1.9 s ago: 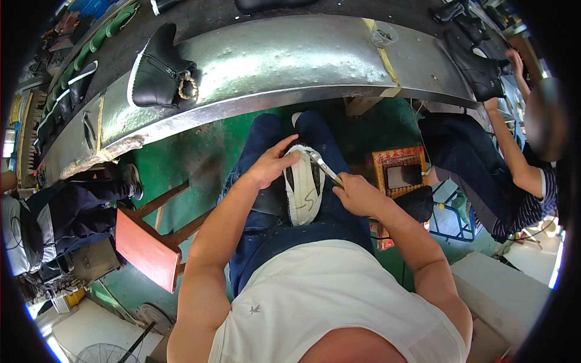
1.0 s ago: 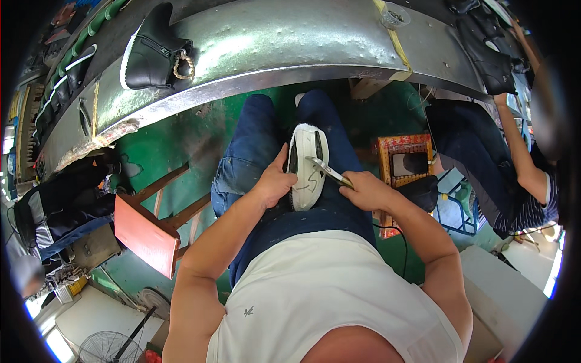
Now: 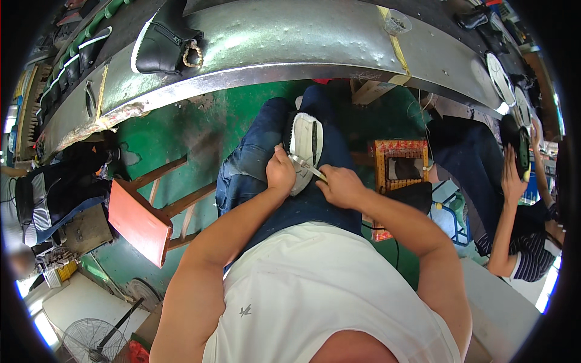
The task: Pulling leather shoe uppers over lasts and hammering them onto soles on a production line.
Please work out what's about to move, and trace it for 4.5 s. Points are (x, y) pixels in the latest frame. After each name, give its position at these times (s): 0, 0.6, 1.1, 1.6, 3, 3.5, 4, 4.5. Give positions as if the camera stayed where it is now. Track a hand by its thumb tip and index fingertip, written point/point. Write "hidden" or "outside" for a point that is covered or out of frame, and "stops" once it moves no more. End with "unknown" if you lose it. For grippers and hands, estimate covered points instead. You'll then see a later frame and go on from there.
metal lasting pliers: (309, 167) (332, 152) (319, 134) (322, 153) (341, 163) (320, 157) (332, 146) (325, 149)
black ankle boot on last: (304, 152) (312, 151) (312, 153) (311, 155) (320, 155) (307, 152) (316, 148) (311, 147)
left hand: (279, 144)/(279, 145) (299, 158)/(293, 137) (312, 165)/(310, 139) (302, 169)/(280, 144) (298, 150)/(301, 142) (290, 144)/(297, 139) (311, 145)/(297, 128) (305, 147)/(292, 122)
right hand: (319, 186)/(324, 178) (342, 166)/(348, 161) (326, 147)/(337, 149) (330, 166)/(339, 171) (360, 180)/(353, 161) (330, 174)/(335, 173) (342, 156)/(346, 149) (320, 162)/(324, 172)

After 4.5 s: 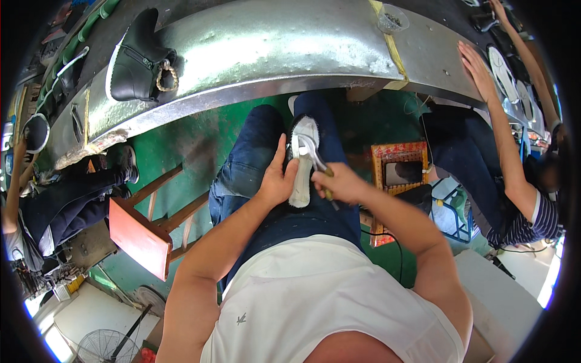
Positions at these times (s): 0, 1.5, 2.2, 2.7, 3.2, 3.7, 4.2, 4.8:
metal lasting pliers: (318, 162) (319, 164) (358, 168) (502, 86) (494, 66) (480, 96) hidden hidden
black ankle boot on last: (303, 161) (307, 166) (294, 159) outside outside outside outside outside
black ankle boot on last: (140, 64) (140, 64) (140, 64) (140, 64) (140, 64) (140, 64) (140, 64) (171, 47)
black ankle boot on last: hidden (458, 48) (458, 48) (458, 48) (458, 45) (459, 39) (460, 40) (472, 53)
left hand: (296, 161)/(282, 135) (305, 190)/(285, 147) (284, 134)/(293, 129) outside outside outside outside (174, 58)/(146, 57)
right hand: (313, 177)/(317, 186) (327, 181)/(336, 184) (355, 180)/(354, 182) (484, 79)/(485, 81) (474, 76)/(474, 68) (486, 65)/(472, 62) (485, 61)/(469, 59) (503, 92)/(493, 88)

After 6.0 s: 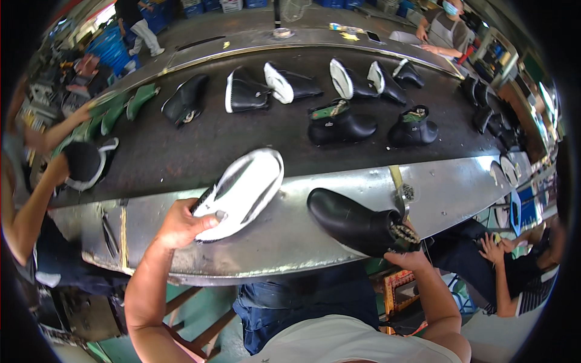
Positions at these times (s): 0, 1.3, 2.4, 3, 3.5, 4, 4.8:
metal lasting pliers: (405, 211) (395, 212) (389, 206) (394, 242) (356, 290) (361, 307) (311, 337)
black ankle boot on last: (240, 195) (324, 64) (324, 64) (324, 64) (324, 64) hidden hidden
black ankle boot on last: (363, 225) (354, 225) (347, 222) (344, 269) (330, 307) (318, 320) (292, 326)
black boot upper with white edge: (246, 92) (266, 103) (219, 226) stops
black boot upper with white edge: (290, 84) (290, 84) (247, 103) (149, 222) stops
left hand: (222, 218)/(216, 203) (247, 92)/(253, 96) (225, 100)/(224, 112) (191, 295)/(168, 269) (331, 332)/(318, 304) (326, 311)/(327, 283) (288, 308)/(284, 288)
right hand: (385, 256)/(393, 224) (376, 264)/(386, 237) (372, 262)/(378, 229) (380, 262)/(375, 237) (355, 279)/(347, 285) (356, 304)/(350, 299) (310, 333)/(311, 336)

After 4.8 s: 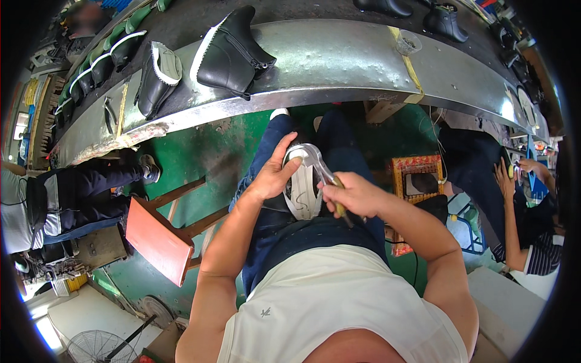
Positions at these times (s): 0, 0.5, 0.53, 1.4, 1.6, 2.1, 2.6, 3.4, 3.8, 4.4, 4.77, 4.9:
metal lasting pliers: (327, 176) (335, 162) (341, 164) (348, 148) (350, 148) (349, 215) stops
black ankle boot on last: (302, 183) (313, 177) (313, 177) (320, 177) (323, 176) (322, 166) (337, 177) (322, 169) (324, 169) (321, 168) (317, 159) (330, 147)
left hand: (299, 160)/(296, 137) (310, 138)/(310, 130) (312, 138)/(311, 130) (305, 182)/(305, 157) (317, 174)/(314, 160) (318, 173)/(299, 143) (327, 209)/(324, 153) (295, 151)/(315, 152) (299, 145)/(317, 149) (300, 140)/(319, 143) (293, 131)/(320, 138) (319, 172)/(313, 141)
right hand: (324, 190)/(325, 198) (332, 175)/(336, 178) (335, 176)/(338, 178) (340, 174)/(344, 164) (342, 172)/(346, 165) (352, 159)/(330, 186) (344, 157)/(322, 172) (331, 163)/(319, 174) (334, 170)/(323, 181) (326, 196)/(309, 147) (321, 180)/(310, 150) (330, 174)/(330, 130)

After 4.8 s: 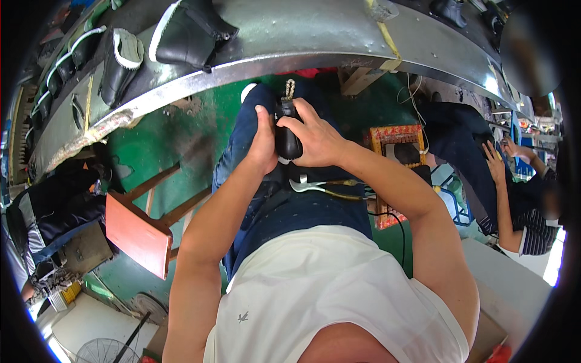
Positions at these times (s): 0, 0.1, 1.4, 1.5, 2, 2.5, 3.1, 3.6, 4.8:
metal lasting pliers: (323, 188) (323, 188) (333, 173) (326, 171) (305, 161) (320, 149) (334, 136) (319, 131) (361, 137)
black ankle boot on last: (289, 132) (301, 118) (305, 162) (306, 161) (296, 156) (302, 148) (304, 148) (308, 149) (294, 130)
left hand: (261, 104)/(292, 110) (291, 145)/(284, 113) (292, 179)/(287, 151) (294, 184)/(283, 151) (265, 145)/(280, 147) (280, 139)/(279, 138) (299, 153)/(299, 128) (299, 164)/(290, 142) (266, 145)/(262, 115)
right hand: (294, 155)/(280, 122) (302, 147)/(300, 99) (345, 194)/(335, 174) (341, 188)/(331, 167) (326, 177)/(331, 172) (335, 166)/(333, 151) (342, 157)/(349, 158) (326, 147)/(333, 151) (347, 147)/(343, 162)

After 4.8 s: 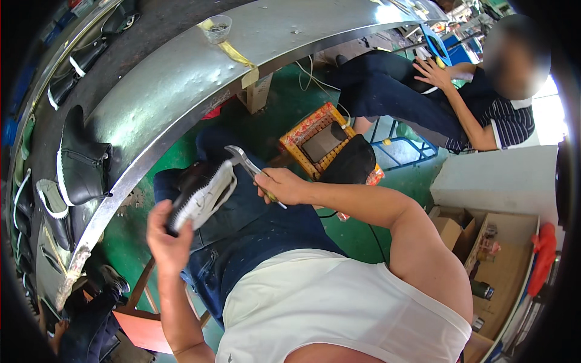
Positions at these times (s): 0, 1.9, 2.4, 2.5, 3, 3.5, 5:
metal lasting pliers: (253, 170) (244, 191) (256, 185) (258, 186) (251, 175) (253, 158) (254, 195)
black ankle boot on last: (202, 196) (239, 199) (234, 193) (235, 193) (233, 190) stops
left hand: (187, 223)/(168, 201) (218, 205)/(218, 196) (237, 208)/(212, 187) (237, 206)/(212, 184) (234, 198)/(207, 181) (231, 193)/(223, 171) (241, 211)/(211, 190)
right hand: (255, 179)/(262, 192) (274, 190)/(282, 178) (267, 182)/(261, 175) (270, 186)/(263, 179) (263, 186)/(262, 178) (264, 173)/(270, 180) (266, 200)/(273, 198)

